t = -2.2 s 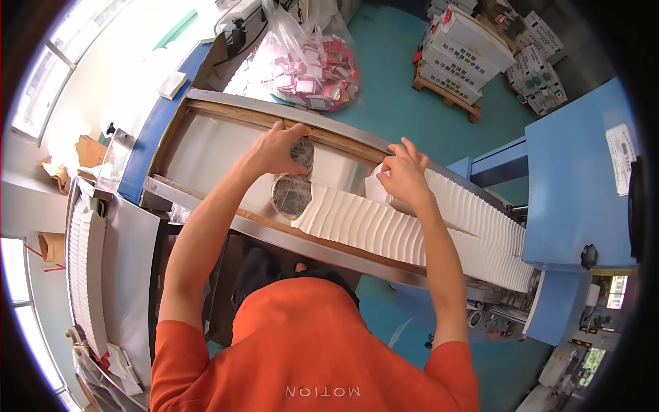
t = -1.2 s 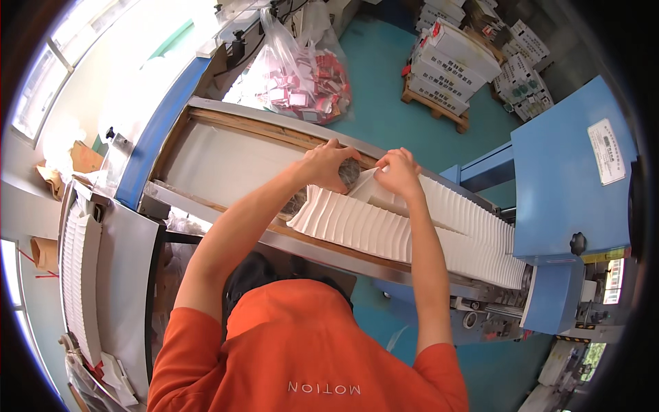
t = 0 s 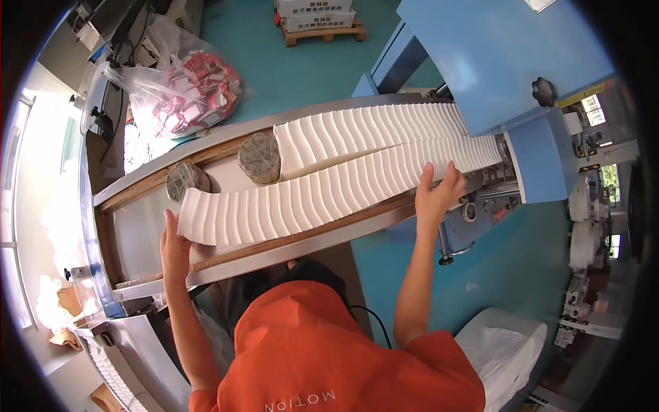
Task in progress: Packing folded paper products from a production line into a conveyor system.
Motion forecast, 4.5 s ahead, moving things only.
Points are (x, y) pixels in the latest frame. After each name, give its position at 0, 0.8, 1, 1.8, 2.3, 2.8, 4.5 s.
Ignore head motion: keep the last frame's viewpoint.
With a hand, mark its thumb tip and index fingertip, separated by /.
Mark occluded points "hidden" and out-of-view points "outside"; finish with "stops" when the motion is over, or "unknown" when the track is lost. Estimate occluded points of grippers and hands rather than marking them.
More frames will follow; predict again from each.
long row of folded white napkins: (304, 203) (262, 215) (250, 217) (165, 382) (181, 392) (174, 388) (170, 382)
left hand: (175, 216)/(186, 212) (159, 233)/(156, 230) (173, 238)/(161, 225) outside (225, 394)/(238, 393) (228, 385)/(208, 390) (131, 385)/(132, 393)
right hand: (431, 168)/(450, 163) (374, 180)/(380, 180) (320, 199)/(345, 181) (130, 339)/(114, 314) (148, 389)/(135, 388) (162, 203)/(157, 173) (197, 370)/(204, 350)

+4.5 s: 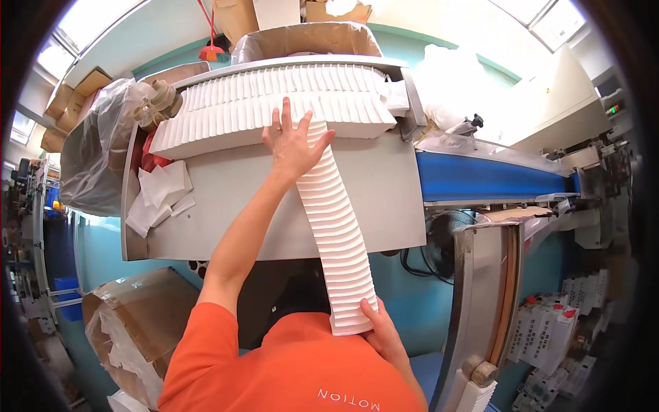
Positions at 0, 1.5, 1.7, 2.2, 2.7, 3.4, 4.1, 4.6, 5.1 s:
long row of folded white napkins: (334, 227) (323, 196) (306, 204) (328, 191) (325, 190) (321, 189) (320, 188) (325, 187) (327, 187)
small white napkin stack: hidden hidden (445, 165) (556, 140) (556, 140) (556, 140) (556, 140) (556, 140) hidden
small white napkin stack: hidden hidden hidden hidden (443, 166) (549, 153) stops
small white napkin stack: hidden hidden hidden hidden hidden hidden (416, 187) (544, 161) (544, 161)
left hand: (331, 136)/(306, 115) (213, 195)/(183, 202) (215, 193)/(185, 200) unknown
right hand: (364, 300)/(364, 291) (412, 178)/(401, 181) (427, 188)/(419, 188) (411, 182)/(408, 184) (431, 188)/(423, 187) (402, 181)/(399, 186) (411, 186)/(400, 190) (404, 182)/(398, 187) (398, 182)/(392, 184)

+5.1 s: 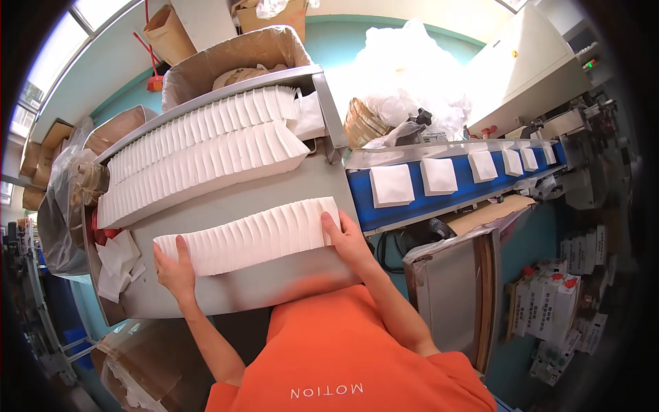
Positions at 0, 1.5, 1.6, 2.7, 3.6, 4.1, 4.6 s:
long row of folded white napkins: (249, 237) (255, 237) (254, 237) (264, 240) (266, 238) (271, 235) (276, 233)
small white napkin stack: hidden hidden hidden hidden (340, 225) (527, 162) (527, 162)
right hand: (326, 217)/(324, 215) (324, 217)/(326, 216) (324, 217)/(323, 217) (324, 216)/(332, 211) (348, 228)/(340, 235) (327, 215)/(330, 212) (326, 218)/(332, 211)

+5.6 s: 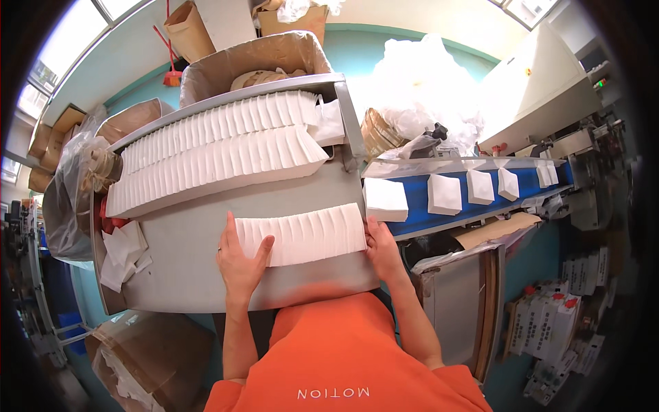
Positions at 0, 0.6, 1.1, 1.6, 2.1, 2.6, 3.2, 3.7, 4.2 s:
long row of folded white napkins: (301, 236) (307, 235) (303, 234) (302, 233) (295, 234) (303, 233) (303, 232) (318, 232) (279, 233)
small white napkin stack: hidden hidden hidden (374, 210) (487, 182) (487, 182) (487, 182) (487, 182) hidden
small white napkin stack: hidden hidden hidden hidden (352, 240) (423, 192) stops
left hand: (271, 238)/(227, 214) (285, 242)/(243, 213) (289, 242)/(245, 212) (298, 243)/(256, 210) (308, 246)/(271, 212) (316, 244)/(284, 212) (326, 247)/(294, 211) (333, 251)/(311, 217) (296, 247)/(273, 214)
right hand: (370, 219)/(362, 218) (354, 220)/(353, 219) (377, 215)/(366, 219) (379, 219)/(370, 218) (348, 239)/(344, 239) (350, 230)/(341, 229) (351, 230)/(342, 227) (336, 226)/(335, 223) (335, 237)/(330, 234)

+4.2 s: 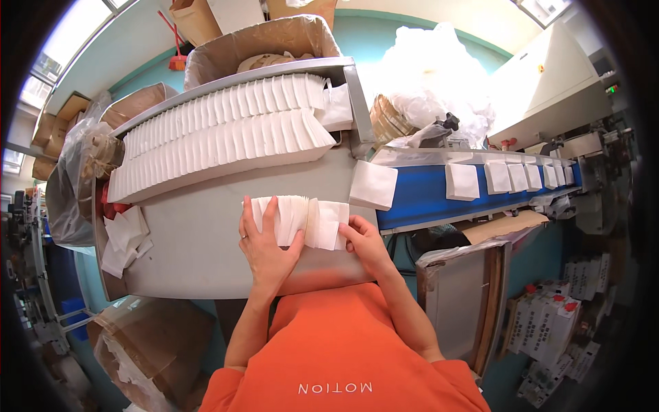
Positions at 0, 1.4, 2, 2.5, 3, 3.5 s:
long row of folded white napkins: (282, 219) (322, 224) (318, 224) (315, 222) (322, 222) (331, 225)
small white napkin stack: hidden hidden (379, 203) (449, 186) stops
small white napkin stack: hidden hidden hidden (352, 232) (439, 184) (439, 184)
left hand: (299, 234)/(276, 200) (331, 239)/(305, 201) (316, 225)/(291, 202) (332, 236)/(288, 197) (341, 239)/(305, 199) (349, 243)/(324, 204)
right hand: (339, 225)/(334, 223) (376, 210)/(370, 212) (389, 214)/(381, 211) (350, 233)/(344, 232) (347, 238)/(344, 235) (354, 231)/(348, 229)

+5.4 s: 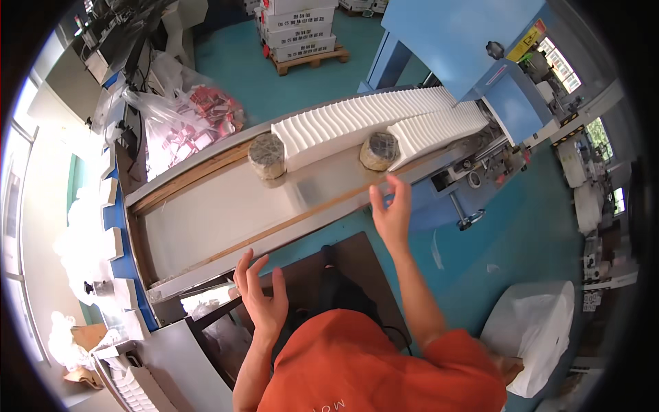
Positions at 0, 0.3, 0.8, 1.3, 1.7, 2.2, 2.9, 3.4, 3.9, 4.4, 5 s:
tape-wrapped cylindrical weight: (379, 151) (379, 151) (376, 159) (368, 164) (373, 166) (364, 164) hidden hidden hidden hidden hidden
black machine adjustment knob: hidden hidden hidden hidden hidden hidden (517, 74) (517, 74) (508, 73) stops
left hand: (275, 273)/(264, 261) (379, 194)/(382, 174) (378, 179)/(379, 165) (368, 191)/(373, 172) (368, 193)/(376, 174) (344, 188)/(337, 167) (350, 250)/(336, 252) (464, 244)/(457, 249) (507, 267)/(502, 268) (511, 240)/(503, 243) (514, 248)/(507, 243)
right hand: (367, 198)/(380, 188) (407, 160)/(416, 151) (404, 164)/(411, 155) (405, 161)/(407, 149) (401, 165)/(397, 155) (441, 222)/(443, 213) (537, 156)/(534, 153) (518, 79)/(517, 81) (500, 68)/(500, 70) (500, 63)/(500, 61) (495, 69)/(496, 69)

